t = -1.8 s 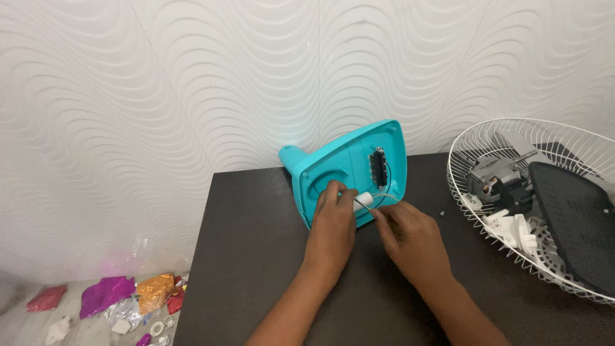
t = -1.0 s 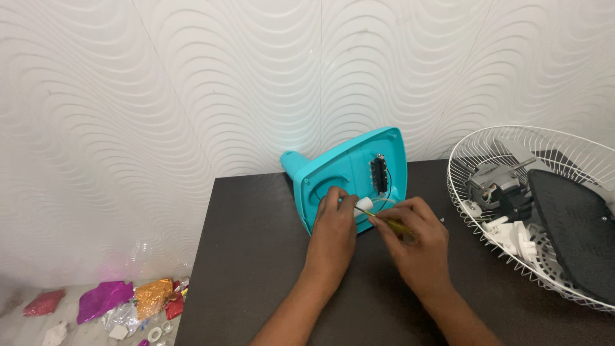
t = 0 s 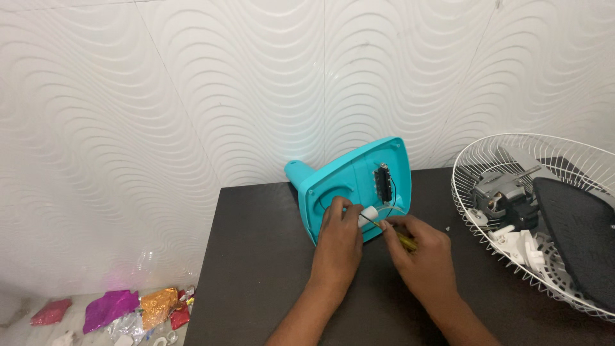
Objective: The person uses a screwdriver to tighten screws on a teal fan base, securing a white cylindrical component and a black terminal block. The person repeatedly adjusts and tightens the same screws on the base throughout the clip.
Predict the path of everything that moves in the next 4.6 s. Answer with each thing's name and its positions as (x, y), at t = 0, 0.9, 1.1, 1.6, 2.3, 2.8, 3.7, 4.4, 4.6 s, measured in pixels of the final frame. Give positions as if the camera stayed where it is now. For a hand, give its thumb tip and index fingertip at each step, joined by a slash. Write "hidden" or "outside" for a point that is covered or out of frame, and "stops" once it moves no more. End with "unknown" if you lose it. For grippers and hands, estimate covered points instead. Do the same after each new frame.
right hand: (383, 227)/(388, 222) (380, 231)/(384, 223) (378, 239)/(379, 228) (379, 239)/(380, 227) (381, 236)/(382, 219) (383, 231)/(385, 221) (382, 236)/(384, 224) (383, 237)/(381, 226) (380, 241)/(374, 230)

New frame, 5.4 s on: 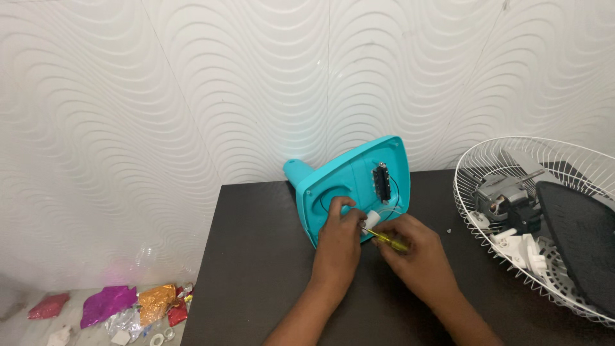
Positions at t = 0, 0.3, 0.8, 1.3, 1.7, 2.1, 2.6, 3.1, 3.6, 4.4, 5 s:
teal fan base: (352, 190) (351, 191) (354, 195) (354, 195) (354, 195) (354, 195) (354, 195) (352, 198) (332, 211) (328, 208) (340, 190)
yellow-handled screwdriver: (386, 239) (396, 225) (408, 223) (442, 218) (459, 234) (450, 241) (455, 232) (420, 220) (418, 223) (396, 241) (400, 224)
left hand: (359, 226)/(361, 216) (364, 223)/(361, 218) (380, 219)/(382, 218) (383, 221)/(388, 224) (394, 235)/(393, 234) (393, 237)/(394, 235) (391, 234)/(392, 230) (324, 194)/(289, 166) (293, 186)/(270, 160) (376, 227)/(361, 194) (362, 226)/(372, 203)
right hand: (378, 245)/(379, 230) (391, 230)/(391, 224) (387, 231)/(388, 221) (425, 225)/(426, 218) (477, 239)/(460, 226) (464, 236)/(452, 227) (468, 233)/(452, 221) (407, 216)/(397, 202) (401, 222)/(400, 210) (385, 246)/(383, 246) (404, 230)/(394, 221)

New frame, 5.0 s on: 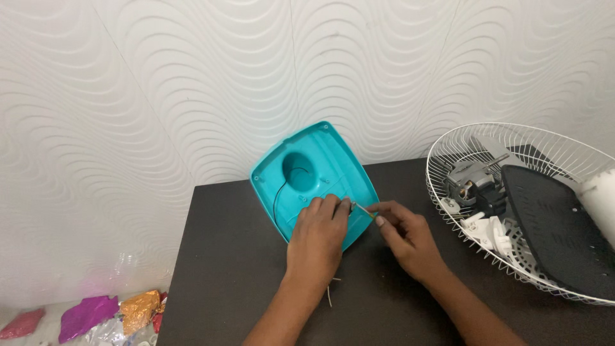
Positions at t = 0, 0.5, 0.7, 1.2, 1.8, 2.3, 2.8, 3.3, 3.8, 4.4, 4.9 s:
yellow-handled screwdriver: (376, 216) (388, 220) (387, 221) (376, 222) (371, 219) (375, 225) (374, 216) (377, 218) (380, 218) (378, 222) (377, 224)
left hand: (337, 221)/(346, 197) (340, 217)/(345, 199) (342, 216)/(345, 200) (338, 225)/(344, 205) (338, 226)/(344, 211) stops
right hand: (379, 222)/(370, 214) (380, 223)/(380, 212) (380, 224)/(378, 212) (374, 228)/(373, 219) (382, 228)/(368, 216) (369, 227)/(372, 220) (371, 224)/(376, 214) (369, 220)/(376, 214) (371, 220)/(380, 220) (377, 231)/(374, 218) (373, 232)/(372, 216)

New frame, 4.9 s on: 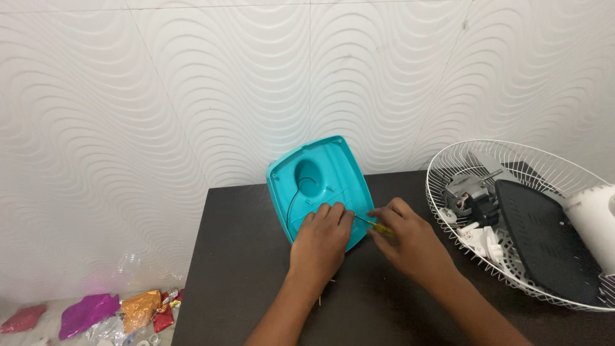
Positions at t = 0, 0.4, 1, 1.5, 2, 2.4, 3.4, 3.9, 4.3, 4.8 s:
yellow-handled screwdriver: (379, 227) (377, 226) (377, 227) (379, 229) (377, 222) (377, 235) hidden hidden hidden (401, 227)
left hand: (340, 232)/(349, 215) (340, 232)/(349, 214) (339, 231)/(350, 213) (340, 231)/(349, 213) (340, 228)/(344, 216) (341, 226)/(342, 215) (341, 212)/(349, 197) (343, 215)/(349, 199) (344, 216)/(348, 201) (369, 237)/(371, 223)
right hand: (375, 234)/(375, 219) (373, 234)/(375, 225) (369, 228)/(374, 226) (377, 234)/(372, 225) (355, 229)/(362, 212) (361, 236)/(361, 229) (341, 269)/(341, 261) (339, 271)/(332, 260) (340, 263)/(338, 257) (372, 228)/(372, 222)

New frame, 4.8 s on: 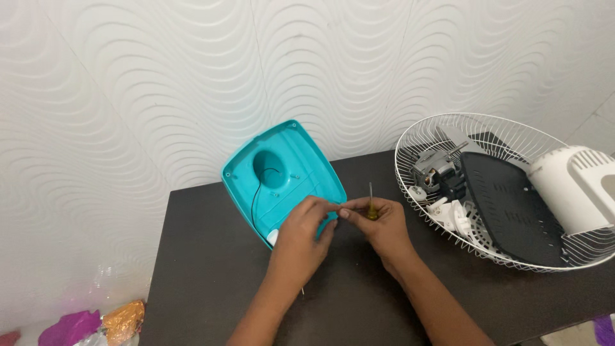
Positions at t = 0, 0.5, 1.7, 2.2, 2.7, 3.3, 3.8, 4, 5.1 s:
yellow-handled screwdriver: (372, 209) (371, 216) (437, 248) (435, 251) (435, 252) (435, 250) (421, 240) (421, 252) (387, 218)
small silver screw: (340, 208) (343, 217) hidden hidden (391, 209) stops
left hand: (335, 222)/(336, 207) (339, 225)/(341, 214) (386, 210)/(386, 206) (385, 211)/(392, 209) (389, 211)/(391, 186) (388, 211)/(387, 189) (378, 197)/(371, 176) (307, 209)/(305, 193) (195, 220)/(216, 199)
right hand: (343, 213)/(342, 207) (345, 221)/(345, 222) (411, 246)/(412, 247) (409, 250)/(407, 249) (409, 250)/(407, 250) (409, 247)/(408, 247) (410, 244)/(401, 241) (410, 229)/(393, 229) (396, 193)/(378, 200)

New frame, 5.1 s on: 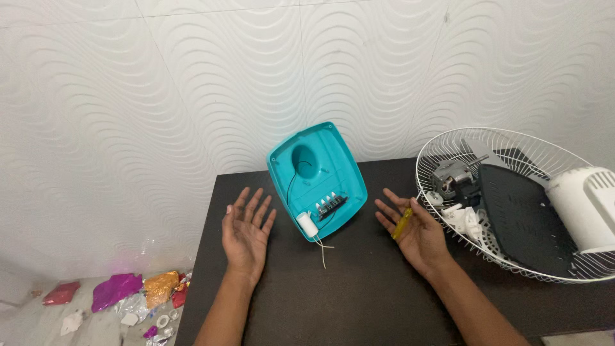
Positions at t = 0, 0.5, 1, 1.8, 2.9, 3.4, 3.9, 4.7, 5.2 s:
teal fan base: (317, 181) (317, 181) (310, 183) (320, 183) (329, 197) (326, 190) (322, 182) stops
yellow-handled screwdriver: (404, 221) (353, 255) (361, 215) hidden (372, 216) stops
white cylindrical capacitor with wires: (307, 225) (307, 225) (307, 225) (307, 225) (343, 199) (345, 200) (344, 197) (343, 189) (340, 193)
left hand: (229, 204)/(248, 188) (288, 219)/(283, 232) (271, 179)/(269, 176) (303, 197)/(308, 194) (301, 201)/(312, 205) (307, 201)/(271, 172) (335, 202)/(339, 187) (333, 204)/(329, 165) (341, 201)/(335, 168)
right hand: (415, 198)/(396, 203) (346, 262)/(355, 256) (340, 211)/(344, 196) (314, 247)/(320, 228) (343, 214)/(353, 196) (345, 212)/(355, 199) (343, 210)/(355, 195) (347, 209)/(354, 194) (350, 210)/(351, 197)

